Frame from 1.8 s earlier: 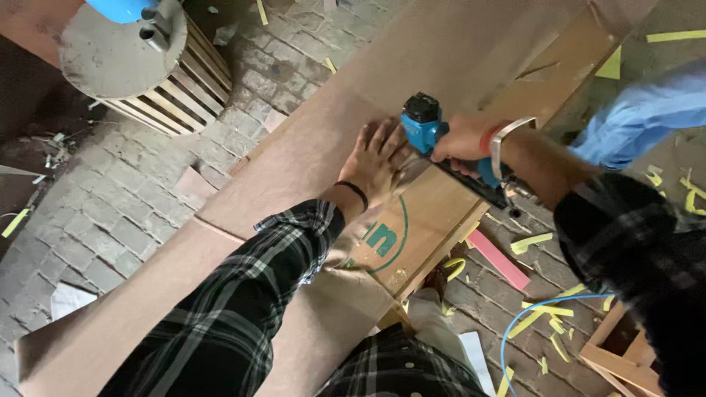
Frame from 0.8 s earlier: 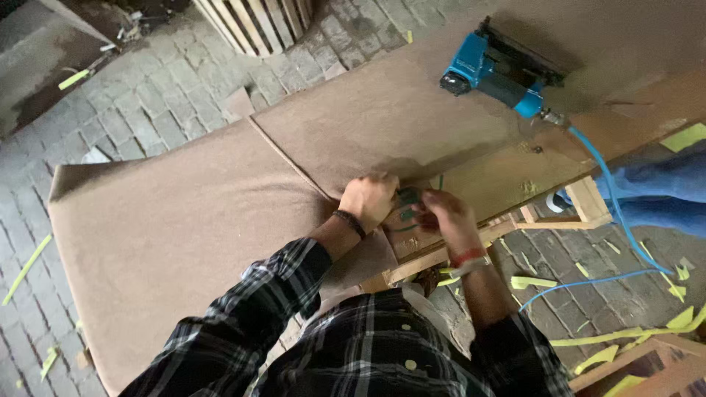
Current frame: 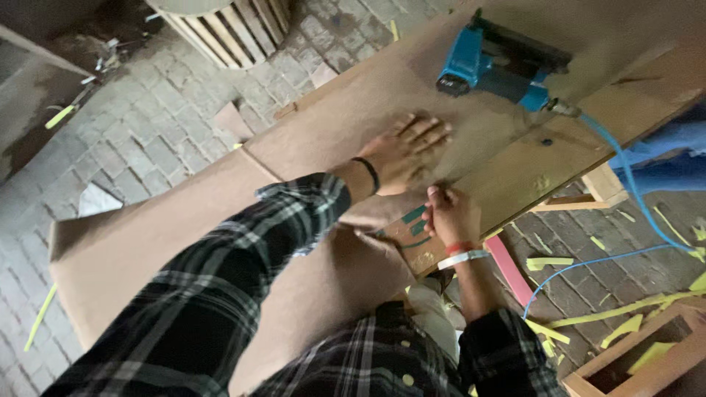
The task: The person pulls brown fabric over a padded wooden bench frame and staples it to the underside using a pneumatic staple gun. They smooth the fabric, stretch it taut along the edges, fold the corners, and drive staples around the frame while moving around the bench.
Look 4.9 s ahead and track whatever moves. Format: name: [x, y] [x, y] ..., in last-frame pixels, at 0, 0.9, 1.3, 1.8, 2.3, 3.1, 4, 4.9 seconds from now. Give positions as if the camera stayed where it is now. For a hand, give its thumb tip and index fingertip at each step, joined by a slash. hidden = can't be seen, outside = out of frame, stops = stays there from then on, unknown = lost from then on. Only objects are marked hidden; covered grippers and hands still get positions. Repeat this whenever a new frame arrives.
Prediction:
blue pneumatic staple gun: [499, 66] [507, 89] [545, 150] [498, 183] [458, 193] [402, 233] [374, 234] [494, 157]
left hand: [427, 176]/[448, 136] [446, 185]/[470, 147] [450, 187]/[471, 148] [449, 195]/[466, 169] [398, 191]/[418, 156] [398, 199]/[414, 155] [370, 199]/[385, 155] [356, 185]/[358, 145]
right hand: [431, 188]/[428, 203] [506, 128]/[535, 91] [532, 166]/[545, 177] [495, 199]/[515, 212] [462, 209]/[484, 222] [409, 250]/[432, 260] [394, 253]/[417, 252] [470, 184]/[488, 144]

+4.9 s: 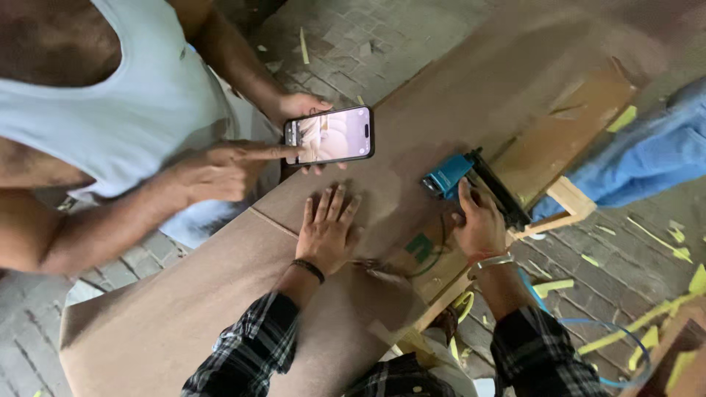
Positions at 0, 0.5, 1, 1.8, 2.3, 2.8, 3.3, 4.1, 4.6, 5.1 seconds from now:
left hand: [358, 229]/[356, 194] [381, 239]/[378, 199] [358, 296]/[354, 250] [351, 228]/[343, 194] [353, 231]/[343, 194] [364, 226]/[351, 188] [380, 220]/[367, 175] [371, 223]/[358, 177] [369, 221]/[357, 177] [375, 218]/[360, 175]
right hand: [456, 215]/[462, 179] [465, 211]/[469, 175] [460, 210]/[470, 174] [356, 283]/[339, 264] [364, 282]/[353, 272] [363, 279]/[354, 270] [365, 278]/[354, 271] [365, 278]/[356, 273] [372, 281]/[361, 273] [376, 281]/[365, 272]

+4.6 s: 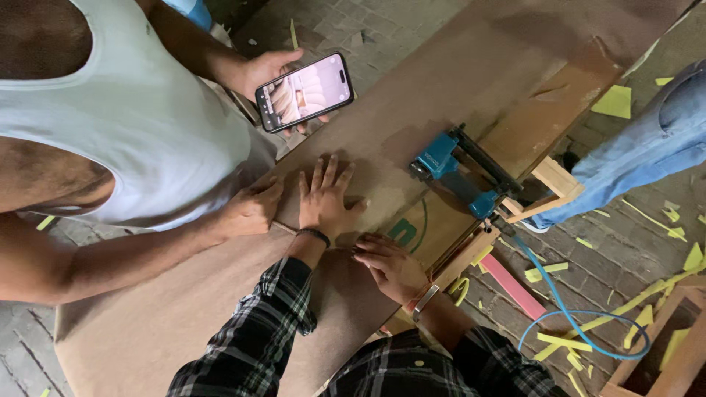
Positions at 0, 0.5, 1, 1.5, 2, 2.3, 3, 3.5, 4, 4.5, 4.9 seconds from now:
blue pneumatic staple gun: [461, 172] [461, 172] [461, 172] [461, 172] [461, 172] [461, 172] [421, 138] [366, 251] [397, 247] [385, 249] [385, 255]
left hand: [364, 205]/[351, 164] [369, 203]/[354, 162] [363, 215]/[353, 168] [335, 226]/[314, 188] [341, 274]/[311, 245] [344, 280]/[313, 253] [350, 259]/[326, 237] [357, 262]/[335, 240] [361, 267]/[337, 243] [317, 302]/[293, 275] [287, 321]/[248, 302]
right hand: [368, 263]/[357, 255] [372, 263]/[361, 254] [376, 265]/[364, 254] [370, 260]/[360, 250] [416, 227]/[407, 205] [402, 273]/[398, 253] [416, 146]/[422, 101] [372, 223]/[388, 220] [394, 229]/[410, 229] [380, 236]/[395, 237] [378, 216]/[378, 209]

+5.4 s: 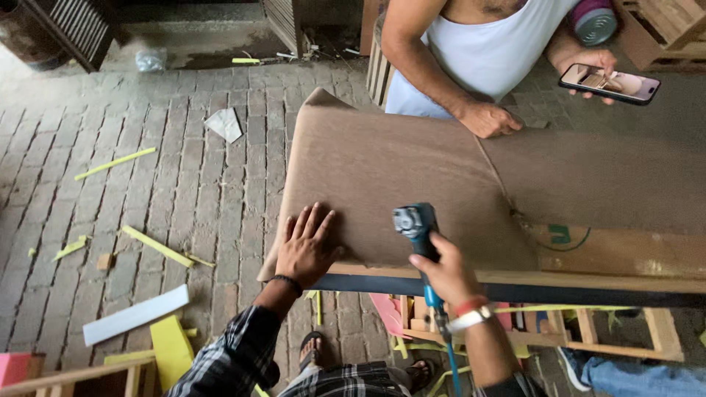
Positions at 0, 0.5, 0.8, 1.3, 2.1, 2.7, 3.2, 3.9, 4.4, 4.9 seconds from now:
blue pneumatic staple gun: [424, 243] [398, 196] [398, 193] stops
left hand: [341, 250]/[331, 210] [329, 267]/[329, 219] [325, 265]/[326, 216] [320, 262]/[318, 212] stops
right hand: [410, 255]/[424, 232] [385, 220]/[388, 190] [381, 220]/[386, 187] [370, 219]/[380, 183] stops

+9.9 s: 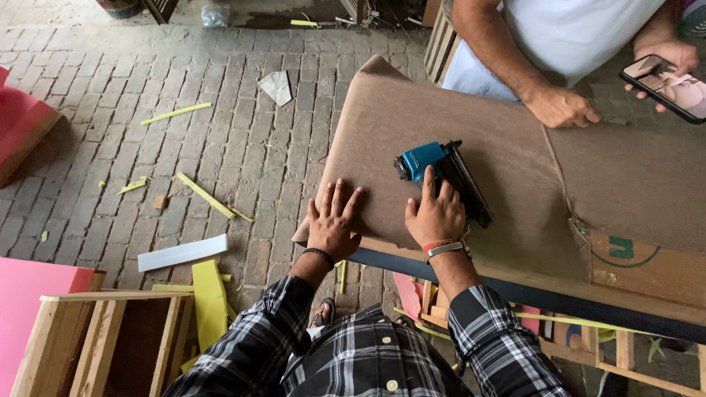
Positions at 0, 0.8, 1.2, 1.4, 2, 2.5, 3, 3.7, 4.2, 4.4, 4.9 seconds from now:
brown upholstery fabric: [538, 182] [538, 182] [538, 182] [538, 182] [538, 182] [538, 182] [538, 182] [502, 172] [466, 156] [415, 140] [397, 140]
left hand: [356, 237]/[360, 188] [355, 237]/[359, 187] [353, 238]/[357, 189] [355, 237]/[356, 190] [356, 237]/[358, 189] [357, 238]/[360, 189] [356, 240]/[360, 189] [324, 229]/[314, 201] [322, 240]/[319, 218] [322, 234]/[320, 218] [318, 233]/[311, 229]
right hand: [413, 202]/[431, 166] [432, 190]/[460, 163] [439, 202]/[467, 167] [378, 258]/[360, 228] [379, 258]/[363, 228] [381, 258]/[364, 226] [382, 256]/[366, 226] [384, 255]/[368, 225] [354, 231]/[338, 198] [339, 224]/[326, 206] [337, 224]/[308, 202]

